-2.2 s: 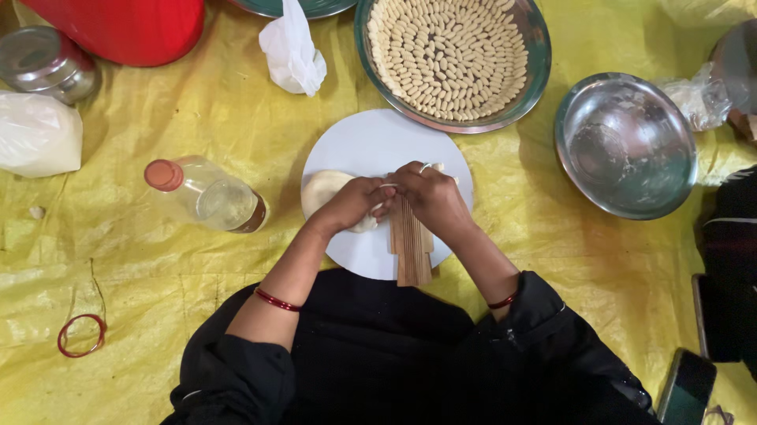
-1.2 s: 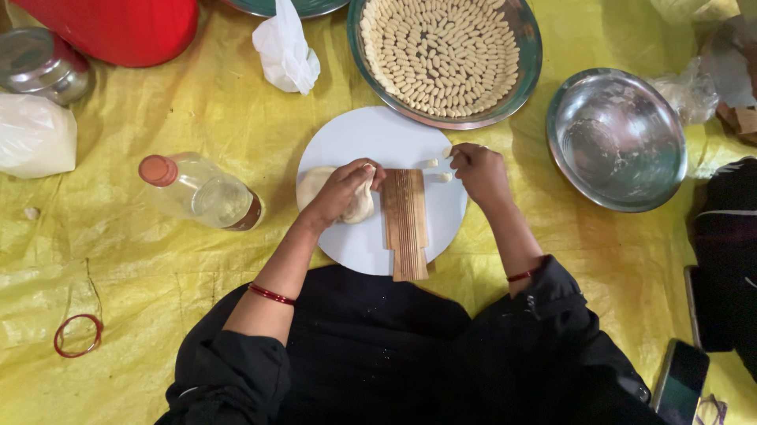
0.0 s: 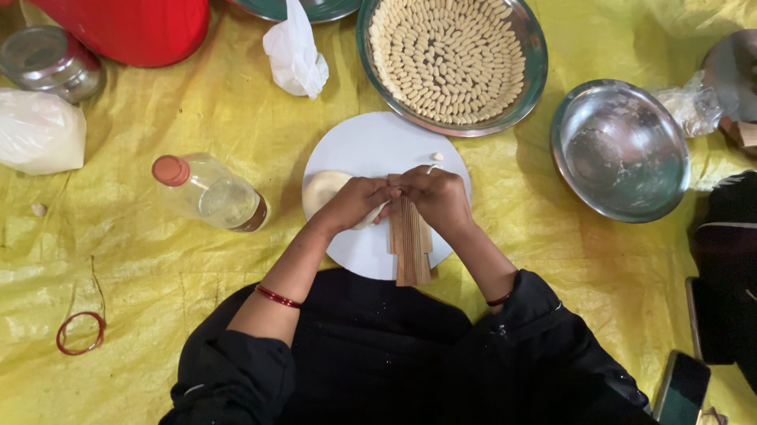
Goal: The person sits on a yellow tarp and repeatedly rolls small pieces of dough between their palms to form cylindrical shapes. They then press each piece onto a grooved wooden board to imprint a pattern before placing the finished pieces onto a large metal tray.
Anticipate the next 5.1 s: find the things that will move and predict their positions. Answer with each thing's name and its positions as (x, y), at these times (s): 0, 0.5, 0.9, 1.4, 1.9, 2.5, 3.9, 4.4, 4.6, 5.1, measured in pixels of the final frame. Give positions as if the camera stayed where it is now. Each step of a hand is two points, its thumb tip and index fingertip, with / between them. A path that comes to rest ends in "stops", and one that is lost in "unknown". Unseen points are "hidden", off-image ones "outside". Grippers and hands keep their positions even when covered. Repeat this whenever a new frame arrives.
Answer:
large lump of pale dough: (331, 194) (333, 192) (332, 189) (330, 191) (333, 194) (329, 192) (330, 190) (367, 233) (419, 309) (468, 333)
small dough piece: hidden hidden hidden hidden hidden (401, 180) (448, 160) hidden hidden hidden
left hand: (402, 188)/(391, 210) (389, 189)/(384, 206) (393, 189)/(384, 207) (388, 182)/(399, 171) (381, 170)/(365, 137) (396, 190)/(404, 180) (389, 179)/(376, 198) (339, 177)/(345, 212) (371, 202)/(406, 204) (445, 276)/(467, 194)
right hand: (406, 186)/(402, 179) (404, 194)/(395, 186) (424, 177)/(422, 176) (462, 159)/(455, 152) (383, 210)/(378, 187) (410, 181)/(395, 171) (454, 160)/(466, 161) (433, 181)/(417, 174) (424, 257)/(416, 171) (532, 243)/(479, 161)

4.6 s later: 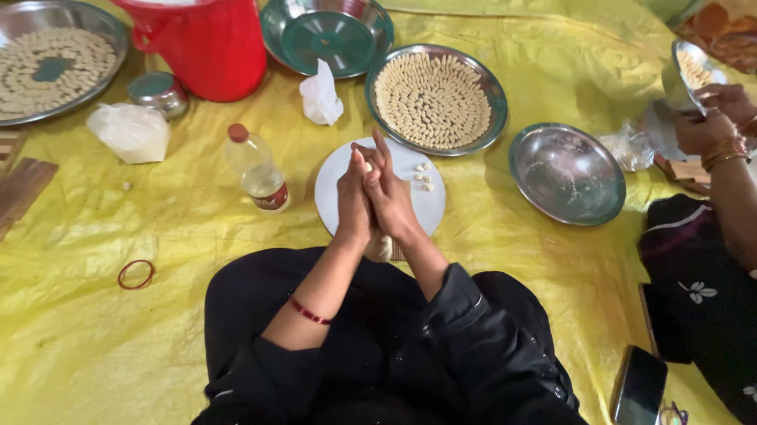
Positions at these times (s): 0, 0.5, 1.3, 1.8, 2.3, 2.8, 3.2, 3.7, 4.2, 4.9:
large lump of pale dough: (376, 230) (405, 238) (424, 244) (439, 216) (437, 214) (438, 213) (393, 193) (380, 194) (358, 191) (352, 193)
left hand: (346, 151)/(371, 162) (381, 174)/(407, 150) (448, 250)/(440, 213) (429, 230)/(435, 211) (424, 223)/(423, 209) (401, 224)/(410, 204) (379, 198)/(375, 172) (330, 146)/(366, 135) (303, 150)/(324, 139) (300, 141)/(347, 127)
right hand: (372, 170)/(375, 134) (427, 148)/(404, 115) (526, 144)/(483, 183) (545, 146)/(508, 183) (556, 147)/(516, 187) (551, 152)/(515, 189) (472, 155)/(441, 174) (341, 170)/(364, 145) (301, 163)/(322, 132) (346, 120)/(373, 107)

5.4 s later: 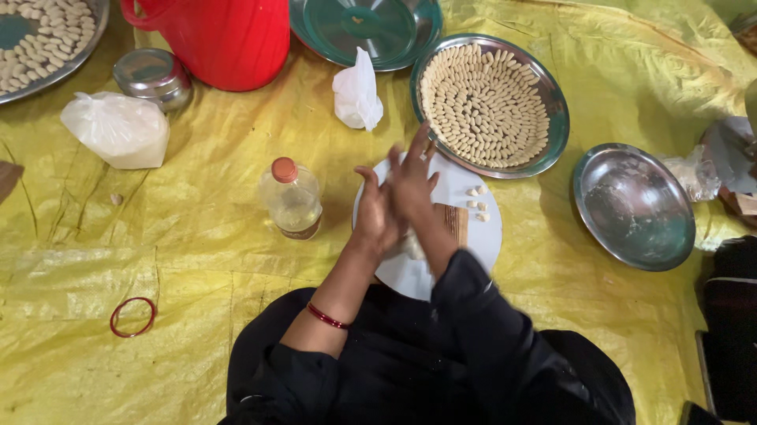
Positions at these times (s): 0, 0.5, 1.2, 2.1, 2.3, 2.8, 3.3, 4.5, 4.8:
large lump of pale dough: (410, 242) (422, 227) (413, 239) (403, 225) (408, 226) (403, 232) (403, 226) (381, 222) (391, 212)
left hand: (356, 165)/(408, 151) (351, 165)/(383, 138) (394, 171)/(423, 159) (417, 230)/(409, 210) (427, 227)/(419, 212) (439, 229)/(435, 216) (428, 232)/(417, 232) (353, 163)/(342, 176) (427, 195)/(419, 197)
right hand: (389, 152)/(428, 127) (362, 227)/(388, 177) (421, 228)/(422, 208) (442, 240)/(451, 219) (439, 249)/(450, 220) (438, 229)/(438, 214) (439, 232)/(431, 220) (493, 201)/(495, 203) (493, 202)/(496, 202)

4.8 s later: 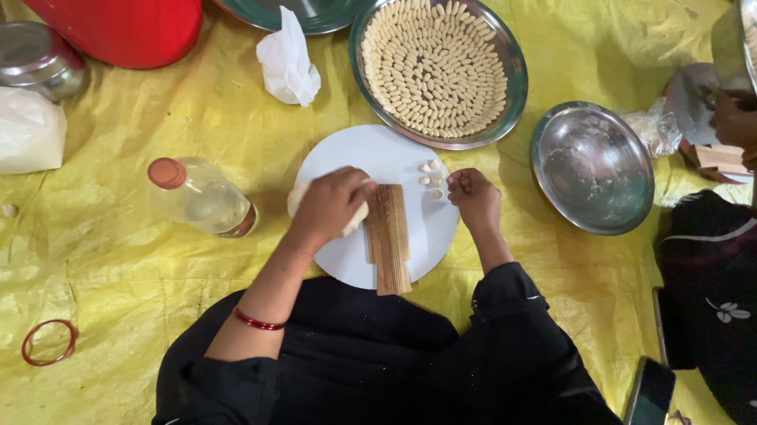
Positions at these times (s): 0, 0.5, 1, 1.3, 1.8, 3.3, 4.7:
large lump of pale dough: (331, 207) (326, 212) (326, 215) (324, 214) (327, 215) (328, 222) (328, 222)
left hand: (371, 186)/(363, 187) (381, 205)/(368, 151) (383, 218)/(382, 206) (383, 217)/(373, 216) (384, 211)/(376, 220) (377, 210)/(366, 160) (383, 218)/(369, 227)
right hand: (451, 181)/(454, 181) (383, 226)/(382, 200) (392, 212)/(389, 201) (388, 218)/(380, 204) (385, 223)/(381, 197) (390, 218)/(386, 190) (384, 216)/(384, 215)

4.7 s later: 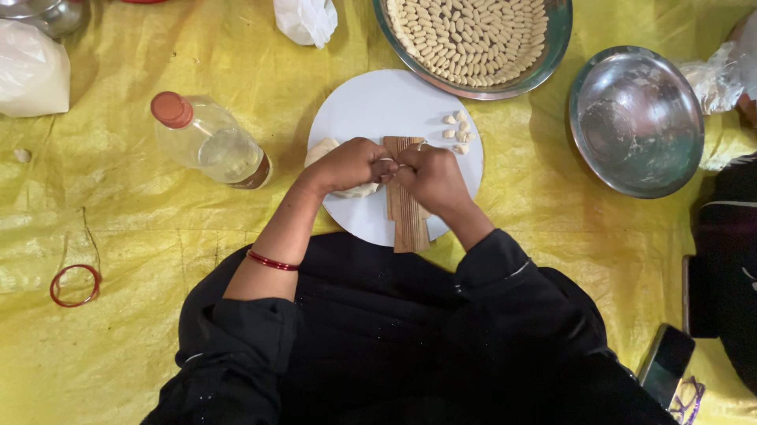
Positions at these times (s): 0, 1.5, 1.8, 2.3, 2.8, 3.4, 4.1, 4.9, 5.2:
small dough piece: hidden hidden hidden hidden hidden hidden hidden (394, 163) (409, 172)
left hand: (399, 168)/(384, 178) (390, 164)/(386, 107) (391, 158)/(388, 111) (386, 166)/(407, 111) (388, 160)/(398, 114) (394, 139)/(382, 99) (397, 157)/(403, 147) (390, 170)/(379, 176) (388, 162)/(378, 175)
right hand: (401, 166)/(401, 165) (389, 172)/(383, 145) (393, 164)/(388, 143) (398, 166)/(396, 163) (459, 138)/(453, 144) (479, 134)/(470, 126) (397, 162)/(395, 152) (392, 171)/(392, 167) (416, 163)/(413, 174)

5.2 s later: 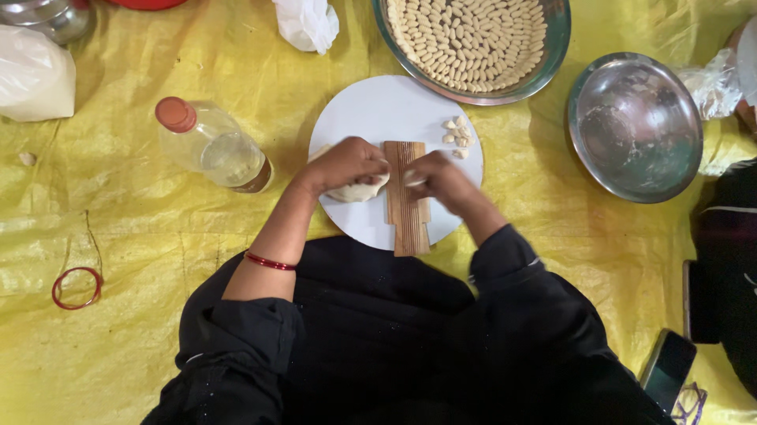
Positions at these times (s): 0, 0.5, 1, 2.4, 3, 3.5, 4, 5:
large lump of pale dough: (348, 178) (346, 178) (344, 177) (346, 176) (359, 189) stops
small dough piece: (412, 178) (456, 140) (453, 143) hidden hidden hidden hidden hidden
small dough piece: hidden hidden hidden hidden (482, 173) outside (701, 209) (614, 232)
left hand: (391, 167)/(380, 180) (388, 150)/(386, 171) (390, 141)/(379, 101) (386, 168)/(408, 120) (372, 158)/(399, 125) (577, 385)/(574, 333) outside (460, 335)/(437, 315)
right hand: (418, 169)/(415, 180) (461, 140)/(471, 144) (397, 170)/(391, 148) (392, 172)/(392, 170) (487, 170)/(469, 180) outside outside (622, 234)/(596, 228)

